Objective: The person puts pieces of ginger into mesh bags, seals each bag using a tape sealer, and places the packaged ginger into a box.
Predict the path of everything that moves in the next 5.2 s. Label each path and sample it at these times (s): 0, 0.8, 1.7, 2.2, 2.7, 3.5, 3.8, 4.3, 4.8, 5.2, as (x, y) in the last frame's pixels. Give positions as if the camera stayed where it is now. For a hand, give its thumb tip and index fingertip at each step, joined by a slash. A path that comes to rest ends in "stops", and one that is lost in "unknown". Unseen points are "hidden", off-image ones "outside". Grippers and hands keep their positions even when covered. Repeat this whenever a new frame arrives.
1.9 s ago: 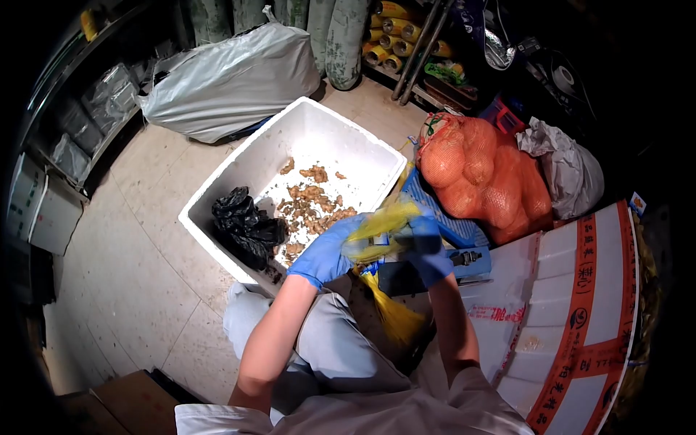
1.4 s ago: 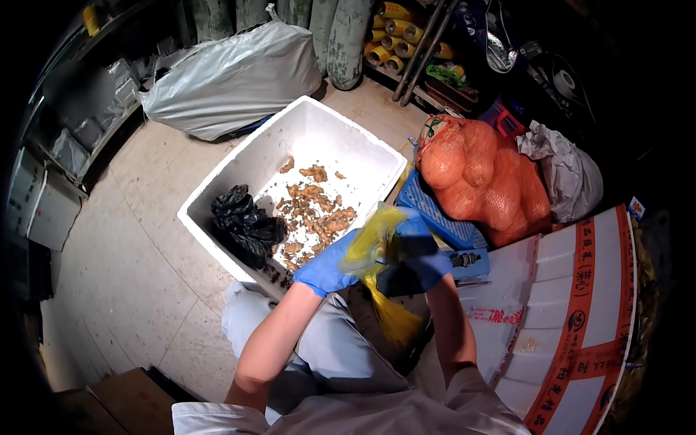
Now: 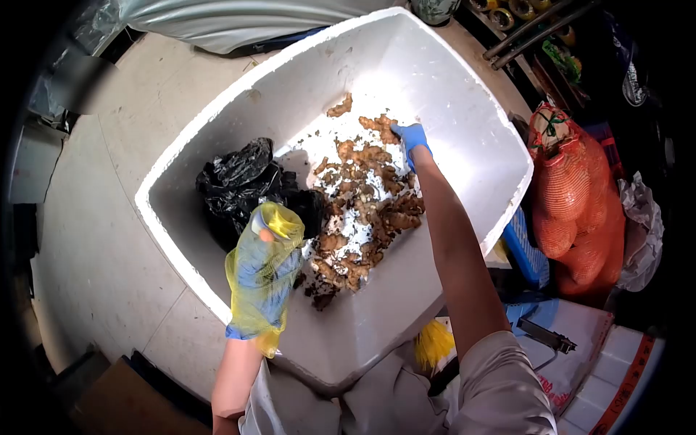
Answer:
yellow mesh bag with label: (264, 272) (268, 264) (259, 272) (252, 273) (256, 283) outside outside outside outside outside
large knobbly ginger piece: (381, 127) (341, 139) (297, 201) (258, 210) (237, 236) hidden hidden hidden hidden hidden
elongated ginger piece: (368, 156) hidden (354, 152) (375, 130) (316, 190) (578, 406) outside (563, 417) (598, 386) (577, 407)
left hand: (263, 229)/(277, 206) (280, 217)/(288, 202) (240, 220)/(258, 197) (254, 213)/(256, 187) (259, 256)/(272, 187) unknown
right hand: (392, 125)/(398, 133) (384, 127)/(376, 122) (367, 158)/(365, 147) (369, 113)/(354, 127) (300, 182)/(313, 141) outside outside outside outside outside

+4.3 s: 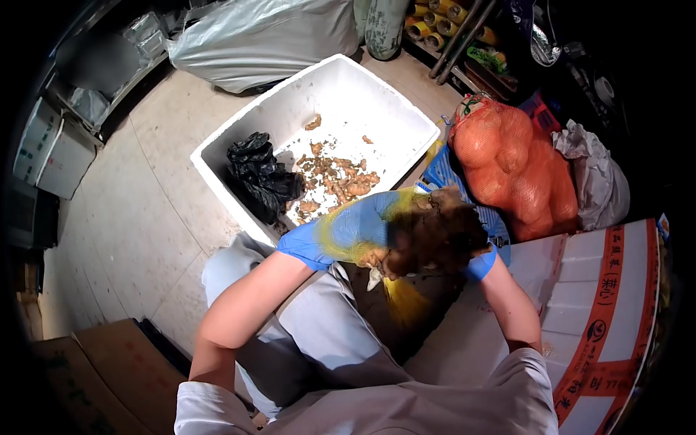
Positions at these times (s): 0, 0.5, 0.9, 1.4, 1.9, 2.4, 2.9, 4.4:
yellow mesh bag with label: (370, 228) (364, 212) (408, 232) (421, 259) (447, 222) (488, 222) (507, 229) (432, 286)
large knobbly ginger piece: (419, 244) (404, 177) (418, 203) (423, 268) (410, 209) hidden hidden hidden
elongated ginger piece: (455, 226) (430, 160) (446, 196) (446, 264) (435, 199) hidden hidden hidden
left hand: (402, 252)/(426, 219) (409, 201)/(413, 143) (414, 238)/(432, 178) (411, 286)/(437, 245) (409, 211)/(423, 187) (438, 208)/(429, 167) (497, 251)/(496, 192) (442, 269)/(443, 267)
right hand: (418, 229)/(405, 208) (402, 254)/(404, 234) (452, 268)/(458, 242) (463, 215)/(460, 198) (512, 222)/(511, 211) (528, 170)/(516, 163) (534, 202)/(522, 197) (529, 310)/(515, 300)

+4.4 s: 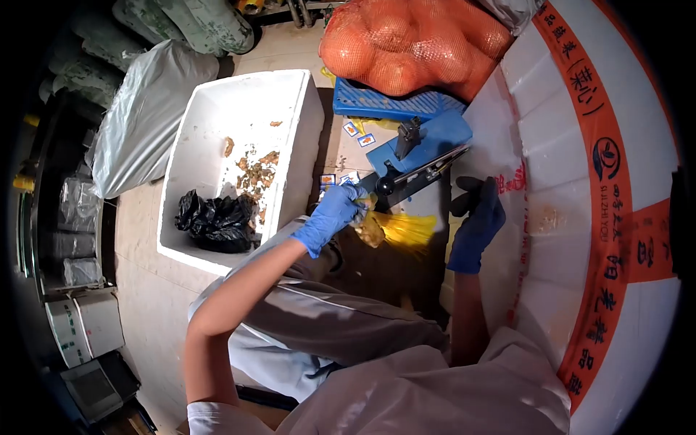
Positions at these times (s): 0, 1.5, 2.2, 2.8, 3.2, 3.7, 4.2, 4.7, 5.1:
yellow mesh bag with label: (368, 221) (375, 179) (372, 186) (353, 274) (343, 242) (353, 172) hidden hidden hidden
large knobbly ginger piece: hidden hidden hidden (346, 301) (316, 278) (324, 212) hidden hidden hidden
elongated ginger piece: hidden hidden hidden (361, 290) (364, 277) (395, 240) hidden hidden hidden
blue tape sealer with lever: (416, 156) (431, 156) (421, 155) (421, 155) (421, 155) (421, 155) (419, 175) (423, 176) (407, 153)
left hand: (365, 198)/(368, 194) (381, 148)/(379, 144) (385, 195)/(387, 188) (333, 182)/(348, 180) (202, 267)/(263, 164) (266, 249)/(302, 175) unknown
right hand: (490, 181)/(463, 180) (336, 229)/(337, 227) (422, 215)/(437, 196) (368, 256)/(361, 243) (405, 181)/(358, 159) (636, 196)/(589, 150) (584, 193)/(557, 169) (594, 195)/(572, 177) (483, 201)/(466, 199)

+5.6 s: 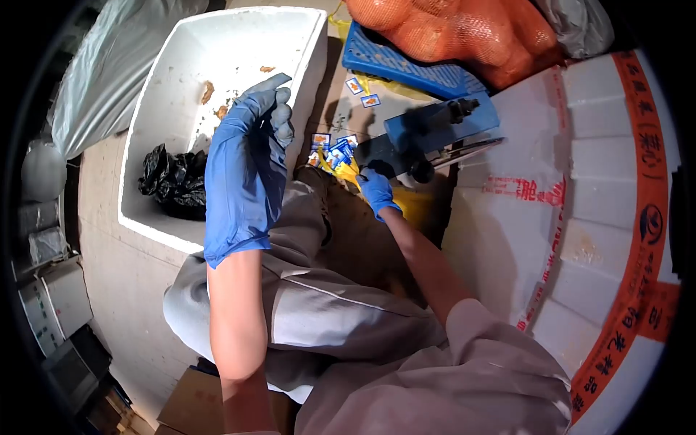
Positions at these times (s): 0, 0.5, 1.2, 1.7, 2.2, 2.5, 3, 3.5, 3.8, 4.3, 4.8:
yellow mesh bag with label: hidden hidden (336, 161) (327, 156) (212, 147) (99, 162) (105, 201) (115, 187) (126, 151) (140, 186) (85, 171)
left hand: (266, 97)/(280, 85) (237, 115)/(247, 102) (231, 125)/(240, 116) (286, 133)/(300, 140) (179, 110)/(209, 95) (96, 166)/(128, 144) (64, 224)/(75, 207) (101, 193)/(112, 200) (121, 189)/(133, 189) (140, 206)/(145, 190) (79, 202)/(79, 192)
right hand: (357, 176)/(362, 175) (326, 157)/(333, 154) (329, 136)/(330, 133) (340, 136)/(338, 128) (350, 194)/(346, 187) (173, 144)/(170, 123) (87, 191)/(93, 187) (107, 161)/(108, 161) (124, 110)/(122, 118) (130, 176)/(133, 178) (80, 192)/(100, 156)

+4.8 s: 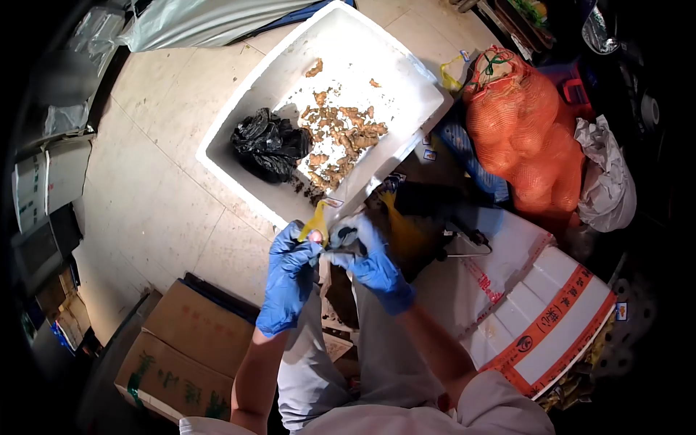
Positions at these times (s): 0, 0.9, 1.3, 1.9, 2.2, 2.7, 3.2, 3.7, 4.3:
yellow mesh bag with label: (318, 223) (267, 243) (234, 259) (210, 269) (226, 238) (282, 251) (276, 282) (297, 278) (291, 239)
left hand: (312, 245)/(305, 232) (263, 284)/(258, 254) (235, 313)/(232, 280) (178, 324)/(171, 300) (204, 282)/(186, 262) (245, 298)/(221, 262) (214, 248)/(219, 231) (220, 220)/(234, 229) (246, 230)/(252, 212)
right hand: (329, 249)/(342, 228) (278, 288)/(280, 279) (252, 313)/(246, 279) (264, 256)/(266, 239) (244, 289)/(249, 237) (333, 250)/(320, 231) (312, 261)/(316, 238) (325, 251)/(332, 237) (316, 230)/(318, 215)

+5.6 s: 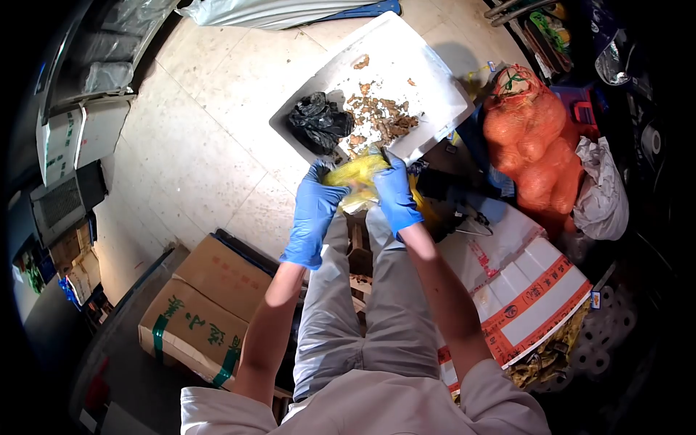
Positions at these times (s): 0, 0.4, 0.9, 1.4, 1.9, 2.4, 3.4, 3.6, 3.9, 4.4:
yellow mesh bag with label: (357, 177) (356, 192) (349, 198) (359, 214) (353, 254) (332, 172) (320, 188) (321, 173) (328, 164) (333, 163)
left hand: (344, 184)/(338, 168) (336, 187)/(342, 177) (332, 185)/(331, 177) (333, 213)/(348, 205) (354, 252)/(367, 239) (363, 134)/(351, 116) (320, 163)/(324, 159) (322, 153)/(326, 153) (333, 146)/(335, 148) (338, 143)/(342, 146)
right hand: (366, 164)/(366, 153) (374, 175)/(371, 164) (356, 199)/(358, 188) (374, 194)/(364, 187) (347, 234)/(336, 225) (337, 267)/(331, 270) (407, 124)/(409, 125) (410, 112)/(411, 110) (409, 118)/(411, 116) (403, 115)/(410, 115)

